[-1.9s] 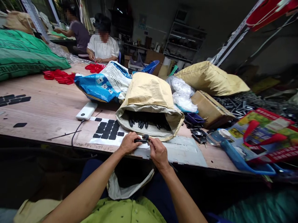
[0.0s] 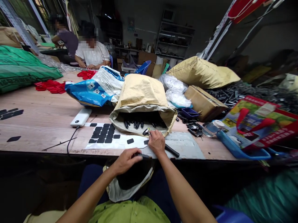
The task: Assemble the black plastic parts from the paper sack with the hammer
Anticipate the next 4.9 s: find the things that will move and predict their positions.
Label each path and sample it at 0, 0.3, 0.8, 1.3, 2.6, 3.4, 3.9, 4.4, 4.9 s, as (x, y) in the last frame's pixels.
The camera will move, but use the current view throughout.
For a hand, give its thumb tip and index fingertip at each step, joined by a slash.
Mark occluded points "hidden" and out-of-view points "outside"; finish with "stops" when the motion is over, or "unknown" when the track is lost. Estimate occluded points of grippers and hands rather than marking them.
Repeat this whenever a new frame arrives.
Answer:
small hammer with black handle: (147, 132) (147, 132) (146, 132) (146, 132) (141, 139) (147, 131) stops
left hand: (140, 157)/(141, 156) (129, 173)/(129, 174) (142, 153)/(139, 158) (127, 125)/(124, 127) (137, 143)/(136, 140) (136, 143)/(135, 140) (135, 143)/(134, 140) (135, 143)/(134, 140) (131, 178)/(131, 176)
right hand: (150, 135)/(149, 133) (150, 136)/(150, 133) (150, 136)/(150, 133) (150, 136)/(150, 133) (147, 141)/(144, 137) (152, 133)/(149, 131) (152, 135)/(150, 131) stops

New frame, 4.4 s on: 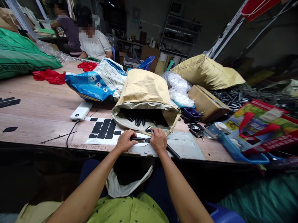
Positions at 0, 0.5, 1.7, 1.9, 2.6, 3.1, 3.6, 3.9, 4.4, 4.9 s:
small hammer with black handle: (149, 129) (150, 129) (150, 130) (150, 130) (149, 133) (143, 136) (150, 128) stops
black plastic part: hidden hidden (142, 123) (142, 137) (140, 139) (138, 139) (141, 140) (140, 140) (140, 140) (141, 147)
left hand: (136, 140)/(136, 137) (131, 175)/(130, 173) (142, 126)/(140, 126) (139, 140)/(138, 139) (140, 141)/(141, 138) (140, 141)/(141, 138) (139, 142)/(140, 139) (139, 142)/(139, 139) (138, 142)/(139, 139) (139, 149)/(139, 146)
right hand: (153, 133)/(152, 130) (153, 133)/(153, 131) (153, 134)/(153, 131) (153, 133)/(153, 131) (153, 137)/(149, 133) (148, 141)/(144, 136) (155, 132)/(153, 128) stops

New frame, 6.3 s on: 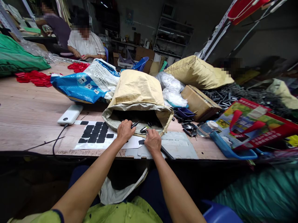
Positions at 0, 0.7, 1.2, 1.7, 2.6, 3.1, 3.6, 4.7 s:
small hammer with black handle: (144, 130) (148, 128) (138, 137) (139, 129) (141, 128) stops
black plastic part: (134, 125) (132, 140) (132, 140) (133, 140) (132, 141) (135, 153) hidden hidden
left hand: (134, 127)/(132, 126) (133, 141)/(133, 138) (133, 141)/(133, 138) (132, 142)/(132, 138) (132, 142)/(132, 139) (134, 156)/(134, 154) unknown
right hand: (148, 135)/(147, 130) (150, 133)/(148, 128) (142, 142)/(138, 137) (144, 133)/(141, 130) (146, 131)/(145, 128) stops

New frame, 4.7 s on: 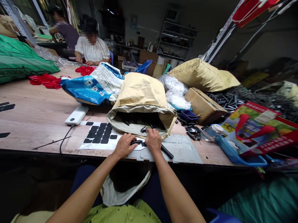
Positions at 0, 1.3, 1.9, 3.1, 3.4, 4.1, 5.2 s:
small hammer with black handle: (144, 129) (136, 141) (143, 130) (144, 130) (144, 130) (144, 130) (145, 133)
black plastic part: hidden hidden hidden hidden hidden (127, 124) (133, 140)
left hand: (136, 143)/(136, 141) (135, 143)/(135, 141) (134, 143)/(134, 140) (127, 178)/(128, 177) (123, 181)/(124, 181) (123, 123)/(126, 122) (133, 142)/(133, 140)
right hand: (149, 134)/(147, 131) (142, 144)/(138, 140) (148, 134)/(146, 130) (148, 134)/(148, 132) (149, 134)/(148, 132) (149, 135)/(148, 133) (148, 138)/(145, 133)

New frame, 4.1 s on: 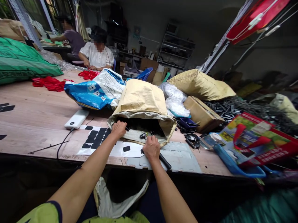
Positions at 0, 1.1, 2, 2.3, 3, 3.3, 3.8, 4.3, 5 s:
black plastic part: (127, 129) (132, 146) (132, 146) (132, 146) (139, 162) hidden hidden hidden hidden
black plastic part: hidden hidden hidden hidden hidden hidden hidden (137, 128) (133, 148)
left hand: (123, 128)/(126, 128) (132, 148)/(132, 146) (132, 149)/(132, 144) (132, 149)/(132, 145) (134, 163)/(135, 164) (122, 186)/(122, 186) (136, 141)/(137, 140) (135, 131)/(135, 129) (133, 148)/(134, 147)

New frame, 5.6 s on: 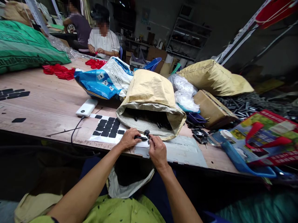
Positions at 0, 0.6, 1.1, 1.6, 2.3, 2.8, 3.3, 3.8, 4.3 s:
small hammer with black handle: (147, 133) (151, 129) (151, 129) (151, 129) (151, 129) (152, 129) (153, 132) (147, 134) (152, 129)
black plastic part: hidden hidden hidden hidden hidden (145, 134) (142, 139) stops
left hand: (141, 139)/(141, 138) (140, 139)/(140, 136) (140, 139)/(140, 137) (134, 173)/(135, 171) (141, 118)/(136, 119) (143, 135)/(143, 133) (143, 140)/(143, 138) stops
right hand: (151, 141)/(148, 135) (156, 133)/(154, 129) (155, 133)/(154, 129) (156, 134)/(155, 130) (155, 134)/(155, 130) (155, 134)/(155, 130) (158, 137)/(155, 132) (151, 141)/(148, 135) (156, 134)/(154, 130)

